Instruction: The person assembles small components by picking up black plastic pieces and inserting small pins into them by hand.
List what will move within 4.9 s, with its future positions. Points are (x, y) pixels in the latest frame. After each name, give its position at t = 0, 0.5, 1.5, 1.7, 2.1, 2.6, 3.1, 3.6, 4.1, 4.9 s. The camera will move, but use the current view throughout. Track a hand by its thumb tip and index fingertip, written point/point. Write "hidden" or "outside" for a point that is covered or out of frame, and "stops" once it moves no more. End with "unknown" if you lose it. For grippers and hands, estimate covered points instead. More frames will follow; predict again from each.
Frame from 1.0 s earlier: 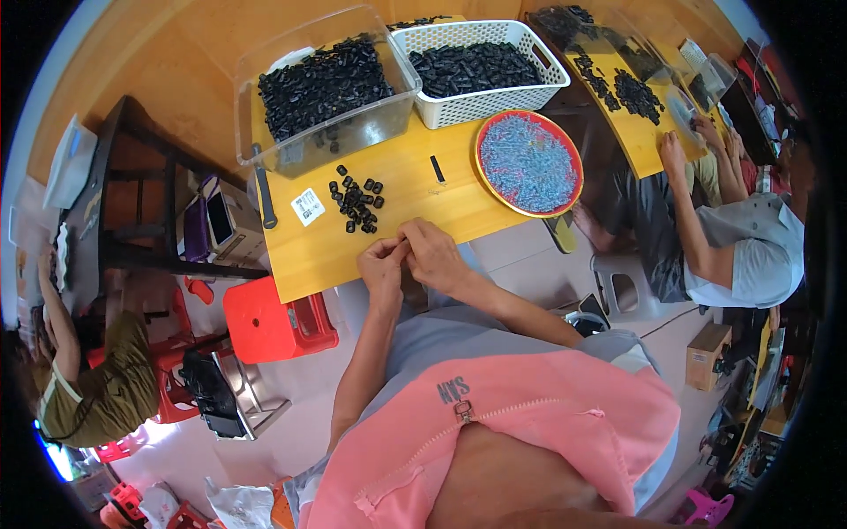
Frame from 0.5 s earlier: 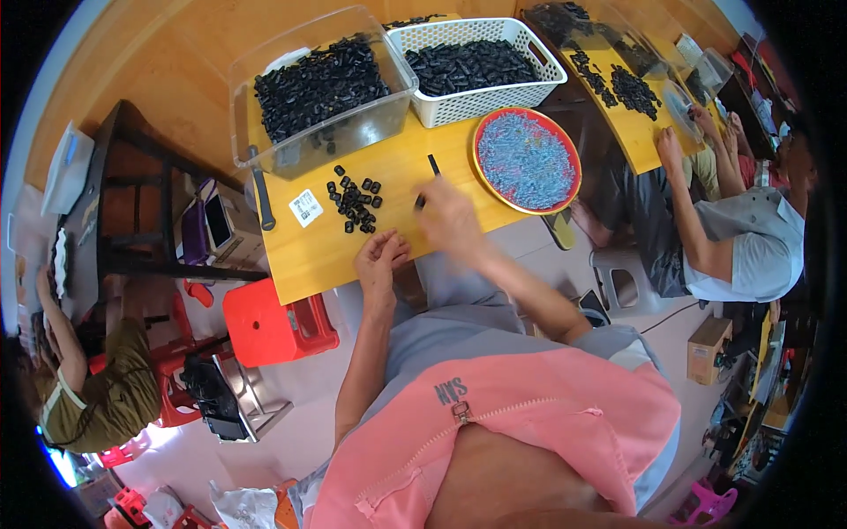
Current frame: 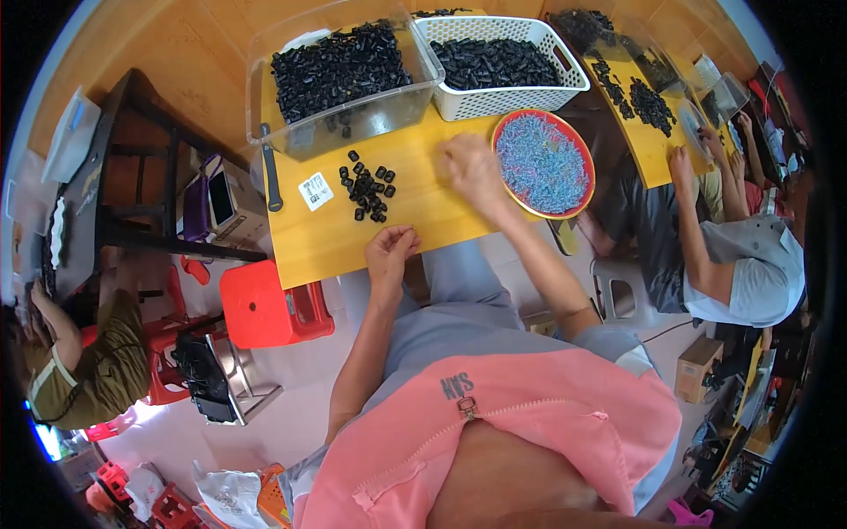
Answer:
small black plastic piece: (389, 176) (394, 180) (411, 227) (411, 230) (414, 225) (420, 236) (417, 238) (386, 244) (389, 244) (403, 223)
small black plastic piece: (383, 208) (383, 208) (383, 208) (383, 208) (383, 208) (383, 208) (383, 208) (385, 207) (414, 187) (418, 221)
left hand: (409, 230)/(410, 227) (409, 231)/(410, 227) (411, 230)/(408, 222) (413, 232)/(407, 222) (416, 230)/(411, 221) (423, 240)/(418, 231) (420, 244)/(414, 234) (390, 250)/(382, 241) (393, 248)/(384, 241) (404, 229)/(400, 217)
right hand: (454, 158)/(444, 149) (403, 182)/(398, 174) (463, 182)/(464, 175) (462, 177)/(463, 173) (431, 220)/(429, 214) (435, 230)/(434, 224) (423, 239)/(425, 233) (394, 211)/(391, 203) (415, 191)/(417, 185) (424, 221)/(419, 216)

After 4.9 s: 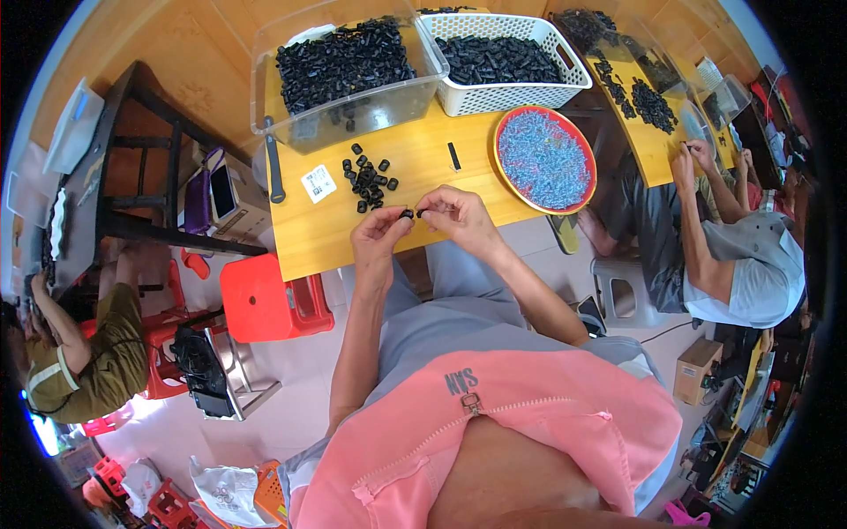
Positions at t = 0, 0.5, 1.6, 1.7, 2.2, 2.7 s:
small black plastic piece: (406, 214) (411, 216) (426, 219) (427, 217) (425, 215) (427, 208)
left hand: (407, 221)/(404, 209) (405, 222)/(405, 210) (426, 222)/(422, 217) (427, 222)/(424, 216) (419, 217)/(416, 216) (407, 212)/(410, 214)
right hand: (427, 214)/(422, 208) (427, 213)/(425, 206) (436, 213)/(439, 213) (440, 215)/(441, 213) (428, 223)/(429, 209) (433, 213)/(434, 199)

